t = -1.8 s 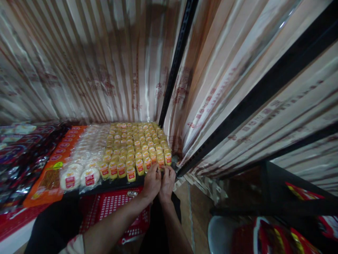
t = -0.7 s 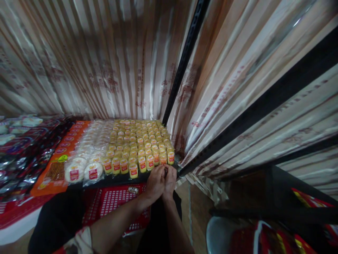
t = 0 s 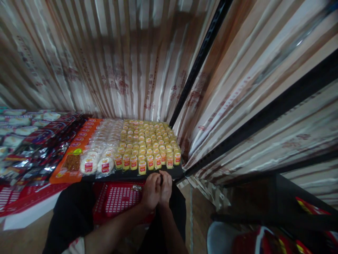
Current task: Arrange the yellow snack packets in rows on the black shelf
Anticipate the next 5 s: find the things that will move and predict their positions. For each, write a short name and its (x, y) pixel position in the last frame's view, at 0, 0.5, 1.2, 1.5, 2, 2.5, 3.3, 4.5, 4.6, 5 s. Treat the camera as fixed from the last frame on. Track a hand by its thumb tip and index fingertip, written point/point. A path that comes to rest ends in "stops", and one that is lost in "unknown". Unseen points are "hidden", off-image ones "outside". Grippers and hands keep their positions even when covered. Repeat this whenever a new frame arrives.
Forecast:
yellow snack packet with red label: (143, 167) (142, 167) (165, 168) (166, 166) (165, 164) stops
left hand: (157, 180)/(161, 176) (142, 174)/(139, 168) (161, 176)/(162, 170) (163, 175)/(164, 168) (162, 171)/(162, 167) (162, 171)/(160, 167) (160, 165)/(160, 155) (157, 164)/(159, 160) stops
right hand: (160, 178)/(159, 172) (146, 174)/(146, 165) (164, 175)/(168, 167) (165, 172)/(170, 164) (165, 170)/(169, 162) (165, 170)/(168, 164) (164, 168)/(167, 164) stops

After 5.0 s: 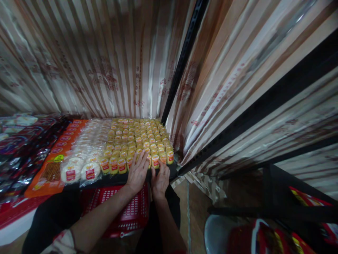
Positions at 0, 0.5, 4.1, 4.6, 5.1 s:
left hand: (146, 165)/(150, 160) (147, 170)/(153, 162) (122, 190)/(125, 194) (122, 195)/(123, 192) (123, 200)/(124, 194)

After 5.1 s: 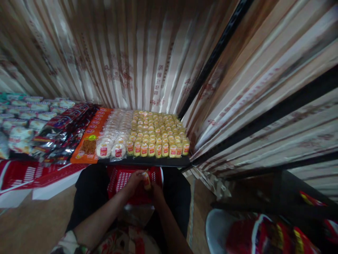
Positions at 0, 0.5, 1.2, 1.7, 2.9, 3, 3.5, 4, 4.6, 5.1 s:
yellow snack packet with red label: (146, 181) (152, 175) (155, 156) (154, 156) (153, 155) (153, 154) stops
left hand: (146, 177)/(146, 174) (149, 175)/(152, 170) (152, 160)/(153, 153) (149, 164)/(152, 158) (151, 160)/(154, 155) (151, 160)/(154, 154) (151, 159)/(156, 151) stops

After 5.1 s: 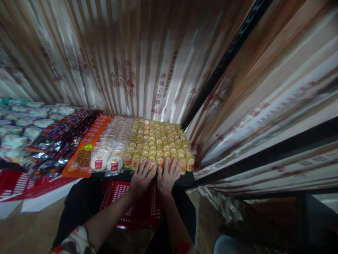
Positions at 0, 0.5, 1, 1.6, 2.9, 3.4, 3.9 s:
left hand: (152, 177)/(155, 167) (150, 179)/(151, 168) (150, 180)/(153, 171) (150, 184)/(151, 174) (127, 171)/(126, 165) (127, 169)/(127, 162) (127, 168)/(127, 160)
right hand: (159, 166)/(167, 158) (154, 178)/(158, 170) (155, 179)/(157, 172) (154, 179)/(156, 172) (135, 171)/(136, 161) (134, 168)/(138, 158) (135, 168)/(139, 158)

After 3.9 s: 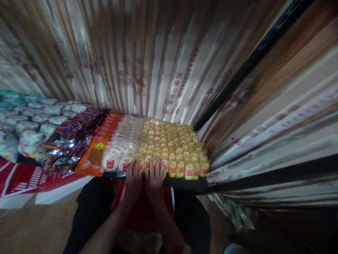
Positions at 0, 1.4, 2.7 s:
left hand: (139, 170)/(138, 161) (142, 167)/(137, 156) (137, 177)/(134, 166)
right hand: (146, 170)/(151, 160) (149, 165)/(149, 156) (141, 179)/(142, 168)

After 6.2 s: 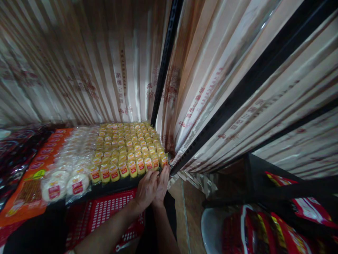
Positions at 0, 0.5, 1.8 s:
left hand: (157, 179)/(163, 173) (145, 184)/(149, 175) (146, 178)/(153, 166)
right hand: (158, 177)/(166, 167) (149, 180)/(151, 168) (159, 155)/(169, 148)

